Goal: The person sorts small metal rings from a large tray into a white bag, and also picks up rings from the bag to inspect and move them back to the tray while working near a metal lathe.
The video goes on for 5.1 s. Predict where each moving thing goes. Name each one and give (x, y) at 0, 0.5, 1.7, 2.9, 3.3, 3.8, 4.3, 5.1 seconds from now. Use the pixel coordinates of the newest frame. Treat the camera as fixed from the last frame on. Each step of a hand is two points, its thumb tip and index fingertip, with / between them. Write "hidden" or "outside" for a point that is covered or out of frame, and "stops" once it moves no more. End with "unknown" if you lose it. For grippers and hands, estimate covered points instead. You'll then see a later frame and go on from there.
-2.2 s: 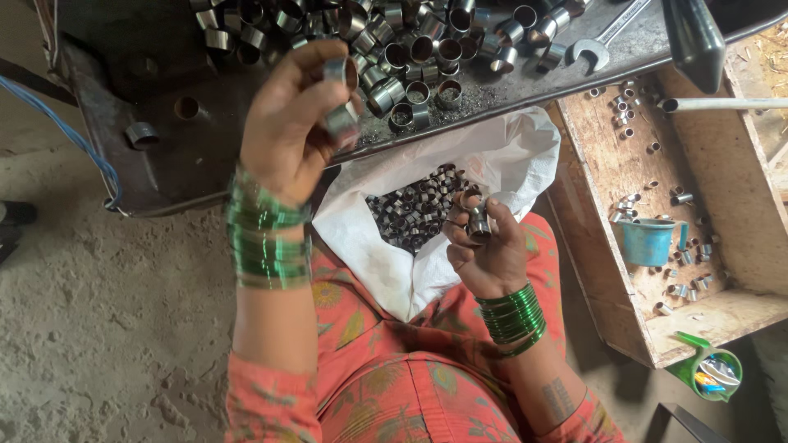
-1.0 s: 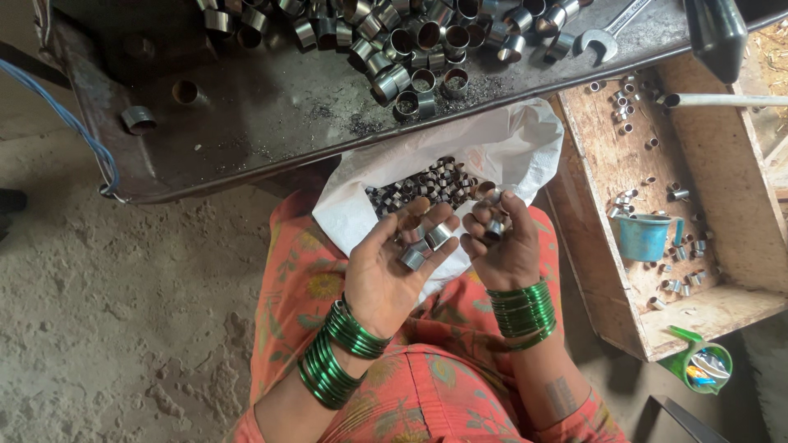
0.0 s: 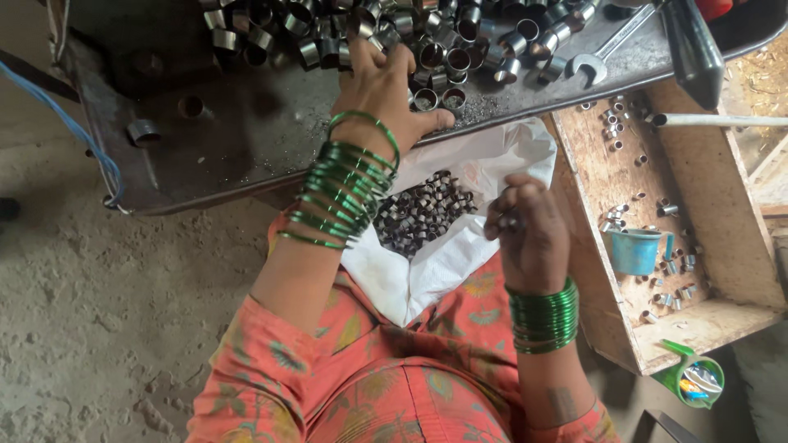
bunch of shiny metal rings: (508, 221) (493, 232) (508, 215) (494, 211) (506, 214) (484, 223) (479, 235) (485, 221)
bunch of shiny metal rings: (379, 47) (382, 34) (431, 201) hidden hidden hidden hidden hidden
bunch of shiny metal rings: hidden hidden hidden hidden (447, 134) (444, 227) (426, 220) hidden
left hand: (448, 111)/(408, 61) (400, 63)/(385, 39) (433, 211)/(437, 197) (447, 71)/(432, 4) (432, 143)/(431, 100) (414, 204)/(446, 191) (446, 234)/(439, 199) (406, 69)/(424, 17)
right hand: (530, 187)/(513, 181) (502, 198)/(487, 198) (537, 188)/(505, 192) (510, 194)/(484, 182) (529, 192)/(494, 185) (503, 207)/(477, 185) (480, 207)/(461, 196) (497, 197)/(476, 188)

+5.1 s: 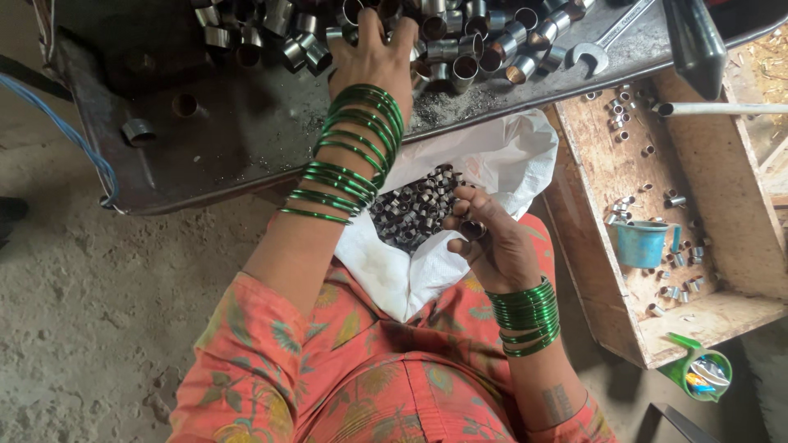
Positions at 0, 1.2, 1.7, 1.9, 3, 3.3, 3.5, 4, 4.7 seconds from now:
bunch of shiny metal rings: (472, 225) (444, 229) (445, 217) (422, 223) hidden hidden hidden hidden hidden
bunch of shiny metal rings: (372, 27) (396, 197) (385, 251) (383, 258) (389, 242) (395, 235) (399, 230) (410, 216) hidden
left hand: (388, 80)/(403, 30) (408, 189)/(424, 171) (379, 228)/(395, 215) (375, 223)/(405, 217) (371, 197)/(400, 233) (382, 261)/(394, 271) (366, 263)/(373, 265) (418, 199)/(424, 201) (437, 207)/(426, 178)
right hand: (482, 201)/(462, 193) (474, 209)/(440, 187) (468, 201)/(441, 187) (432, 227)/(423, 205) (685, 118)/(708, 107) outside outside outside (445, 15)/outside

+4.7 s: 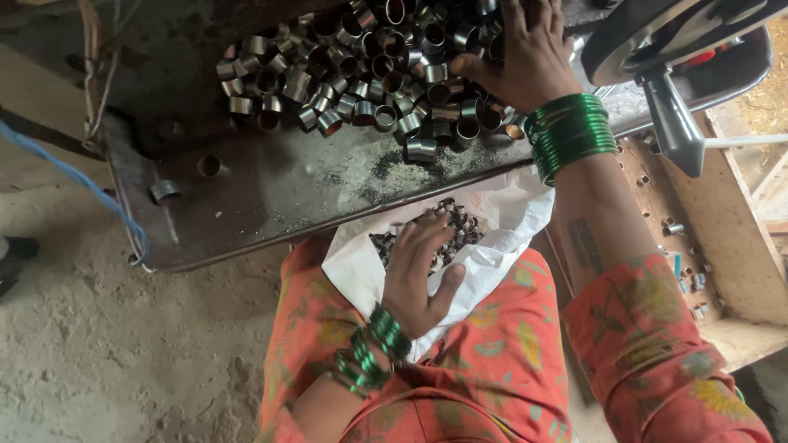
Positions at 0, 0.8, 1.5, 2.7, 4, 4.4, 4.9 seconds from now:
bunch of shiny metal rings: hidden (368, 75) (435, 237) (446, 259) (432, 279) (414, 268) (408, 269)
bunch of shiny metal rings: hidden (487, 45) (508, 218) (478, 278) (506, 285) (494, 284) (481, 283)
left hand: (460, 264)/(448, 232) (374, 107)/(370, 67) (416, 228)/(431, 192) (423, 239)/(444, 237) (429, 273)/(444, 246) (403, 258)/(420, 236) (398, 258)/(420, 235)
right hand: (465, 68)/outside (452, 63)/(464, 48) (552, 184)/(514, 178) (486, 260)/(466, 249) (524, 241)/(498, 242) (437, 334)/(448, 328) (468, 297)/(478, 291)

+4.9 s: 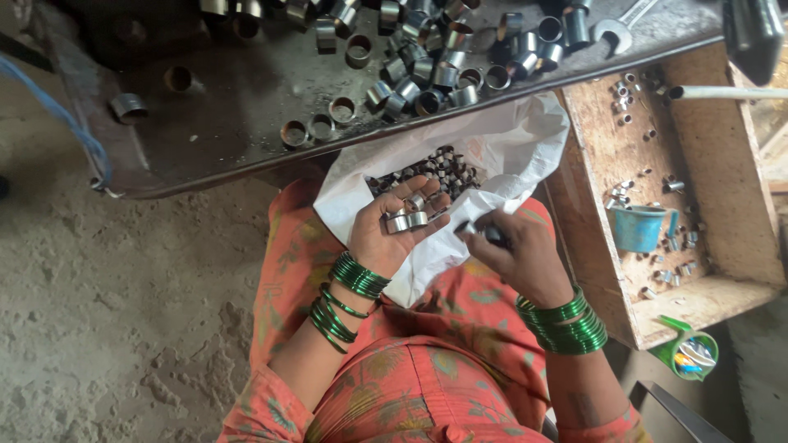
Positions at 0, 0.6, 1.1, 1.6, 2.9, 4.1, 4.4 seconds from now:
bunch of shiny metal rings: (483, 231) (448, 207) (503, 217) hidden (465, 222) (461, 220) (451, 198)
bunch of shiny metal rings: hidden hidden hidden hidden (395, 25) (436, 194) (429, 204)
left hand: (398, 202)/(422, 179) (409, 199)/(436, 180) (424, 197)/(415, 177) (504, 222)/(495, 194) (404, 47)/(402, 28) (425, 197)/(438, 160) (424, 200)/(440, 183)
right hand: (469, 245)/(479, 240) (429, 218)/(446, 189) (475, 208)/(477, 194) (695, 206)/(674, 208) (468, 186)/(441, 183) (470, 198)/(451, 182) (463, 191)/(452, 177)

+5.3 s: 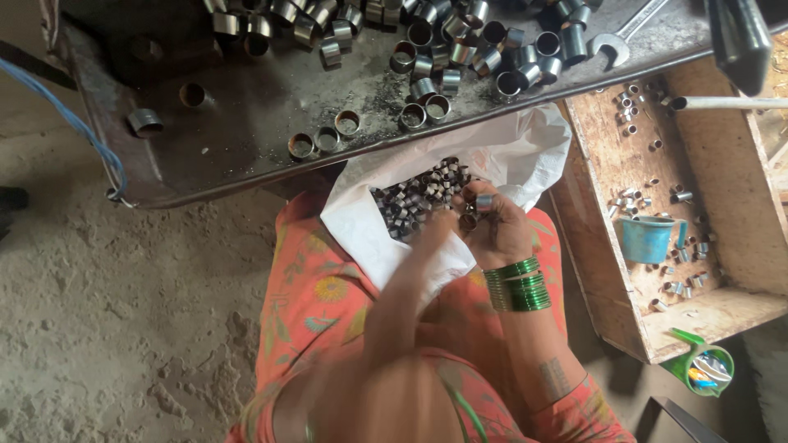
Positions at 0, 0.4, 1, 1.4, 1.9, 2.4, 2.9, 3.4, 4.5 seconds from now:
bunch of shiny metal rings: (477, 209) (448, 215) (480, 209) hidden hidden hidden hidden hidden hidden
bunch of shiny metal rings: (325, 137) (325, 137) (325, 137) (357, 85) (377, 54) (382, 88) (435, 170) (437, 206) hidden
bunch of shiny metal rings: hidden hidden hidden hidden (505, 35) (510, 44) (551, 91) (506, 196) (530, 173)
left hand: (479, 316)/(497, 270) (452, 249)/(448, 201) (460, 262)/(443, 205) (339, 150)/(290, 111) (435, 125)/(405, 61) (400, 111)/(389, 84) (393, 139)/(433, 120) (440, 195)/(448, 177) (464, 133)/(465, 112)
right hand: (489, 196)/(475, 185) (464, 199)/(446, 198) (501, 194)/(482, 195) (605, 24)/(598, 16) (457, 98)/(491, 15) (510, 52)/(520, 5) (573, 85)/(544, 55) (511, 206)/(487, 168) (531, 182)/(519, 132)

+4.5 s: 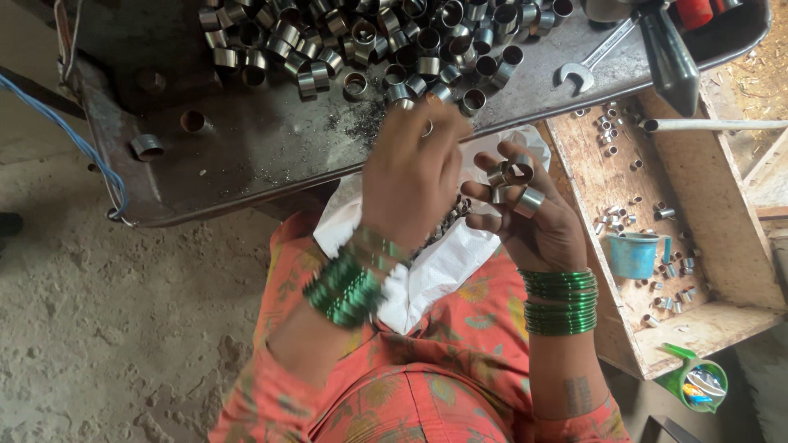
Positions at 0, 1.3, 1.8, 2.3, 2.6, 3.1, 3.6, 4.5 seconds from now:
bunch of shiny metal rings: (515, 187) (458, 228) (456, 230) (456, 229) (457, 218) (461, 227) (461, 222) (459, 214)
bunch of shiny metal rings: (421, 121) (449, 189) (432, 192) (396, 193) (399, 206) hidden hidden hidden
bunch of shiny metal rings: hidden (453, 112) (453, 112) (453, 112) (453, 112) (453, 112) (471, 78) (432, 180)
left hand: (451, 148)/(452, 129) (459, 211)/(461, 171) (441, 213)/(442, 180) (404, 199)/(400, 176) (393, 210)/(398, 188) (438, 207)/(460, 190) (489, 118)/(491, 58) (467, 180)/(456, 146)
right hand: (515, 196)/(503, 148) (473, 197)/(444, 192) (474, 202)/(443, 194) (480, 203)/(442, 190) (471, 199)/(439, 186) (469, 201)/(449, 192) (436, 235)/(448, 205) (477, 192)/(443, 191)

